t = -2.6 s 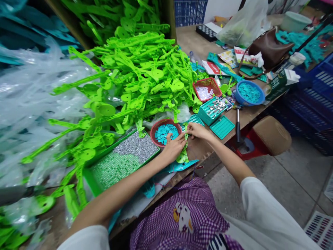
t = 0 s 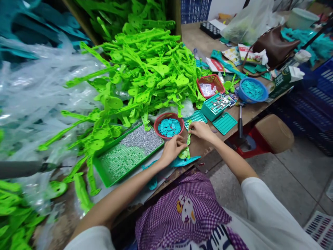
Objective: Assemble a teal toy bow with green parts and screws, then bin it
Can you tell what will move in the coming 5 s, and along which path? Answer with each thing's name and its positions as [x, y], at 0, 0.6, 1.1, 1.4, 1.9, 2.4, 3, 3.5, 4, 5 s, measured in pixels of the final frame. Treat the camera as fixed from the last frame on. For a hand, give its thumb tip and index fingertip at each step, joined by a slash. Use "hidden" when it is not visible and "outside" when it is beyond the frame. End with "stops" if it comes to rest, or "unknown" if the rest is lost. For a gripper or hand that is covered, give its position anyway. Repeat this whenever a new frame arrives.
right hand: [189, 132]/[189, 130] [189, 132]/[189, 130] [189, 131]/[189, 130] [189, 132]/[189, 130] [189, 132]/[189, 130] [189, 131]/[189, 129] [189, 132]/[189, 130] [191, 132]/[189, 131] [191, 121]/[188, 120] [192, 133]/[190, 132]

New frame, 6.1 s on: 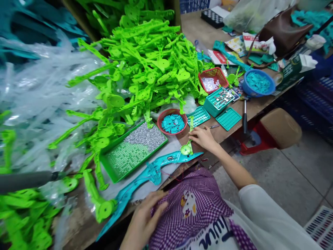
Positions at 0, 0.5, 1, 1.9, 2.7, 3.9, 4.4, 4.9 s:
teal toy bow body: [153, 170] [153, 170] [155, 170] [152, 171] [154, 181] [154, 175] [153, 175] [152, 173]
left hand: [166, 197]/[168, 191] [194, 145]/[189, 141] [199, 147]/[193, 141] [180, 158]/[184, 151] [174, 156]/[182, 150] [167, 156]/[174, 158] [169, 155]/[172, 158] [169, 154]/[176, 154]
right hand: [189, 137]/[188, 136] [189, 136]/[188, 136] [190, 137]/[188, 136] [190, 138]/[188, 136] [190, 140]/[188, 136] [190, 141]/[186, 137] [177, 156]/[177, 157] [198, 113]/[191, 108]

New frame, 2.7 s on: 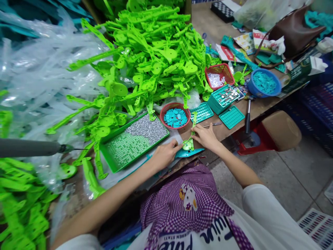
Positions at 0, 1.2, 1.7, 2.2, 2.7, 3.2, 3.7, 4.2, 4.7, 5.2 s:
teal toy bow body: [154, 174] [155, 167] [155, 167] [152, 164] [154, 168] stops
left hand: [175, 151]/[183, 146] [167, 150]/[174, 152] [170, 149]/[172, 152] [170, 148]/[177, 148] [190, 140]/[191, 132] [189, 140]/[192, 133] [189, 140]/[193, 134] [191, 134]/[190, 136] stops
right hand: [192, 136]/[190, 132] [192, 136]/[188, 133] [177, 150]/[177, 152] [205, 108]/[197, 103] [195, 136]/[194, 135] [193, 133]/[193, 135] [192, 134]/[194, 135] [193, 134]/[194, 136] [193, 132]/[193, 131] [197, 130]/[191, 126]

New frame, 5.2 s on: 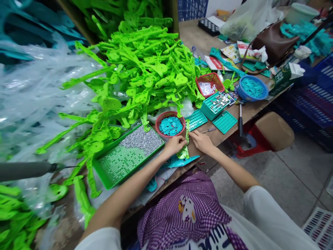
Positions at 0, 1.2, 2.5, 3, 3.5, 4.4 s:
green bow limb with disc: [186, 143] [187, 144] hidden [185, 156] [187, 143] [186, 143]
translucent plastic limb cover: hidden hidden hidden hidden [173, 116] [202, 132]
right hand: [193, 138]/[187, 134] [126, 142]/[123, 140] [60, 129]/[67, 130] [61, 100]/[66, 98] [174, 115]/[171, 96] [202, 137]/[207, 139]

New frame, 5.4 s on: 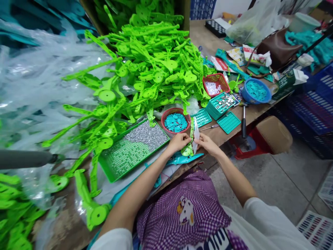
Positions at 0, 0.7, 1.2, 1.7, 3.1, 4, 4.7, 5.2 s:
green bow limb with disc: [190, 141] [190, 142] [190, 142] [189, 142] hidden [186, 147] [188, 146] [188, 144]
translucent plastic limb cover: [196, 137] [194, 137] [194, 139] [194, 140] [187, 142] stops
right hand: [193, 141]/[193, 138] [191, 142]/[196, 142] [194, 128]/[190, 122] [193, 127]/[189, 123] [145, 100]/[140, 96] [162, 56]/[157, 51] [162, 45]/[159, 41] [179, 90]/[174, 76]

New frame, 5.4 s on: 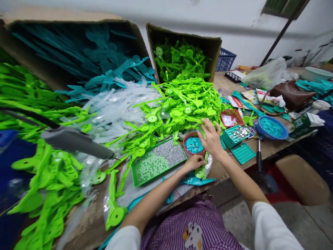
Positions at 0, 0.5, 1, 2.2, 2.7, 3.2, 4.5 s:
green bow limb with disc: [203, 166] [203, 169] [203, 170] hidden hidden [201, 172] [196, 168]
translucent plastic limb cover: [209, 162] [209, 162] [209, 162] [209, 162] [209, 162] [202, 165] [201, 169]
loose green bow limb: [151, 141] [148, 137] [151, 150] stops
right hand: [199, 132]/[197, 124] [160, 130]/[156, 129] [163, 107]/[162, 107] [151, 148]/[151, 141] [186, 149]/[183, 148] [199, 160]/[196, 158] unknown

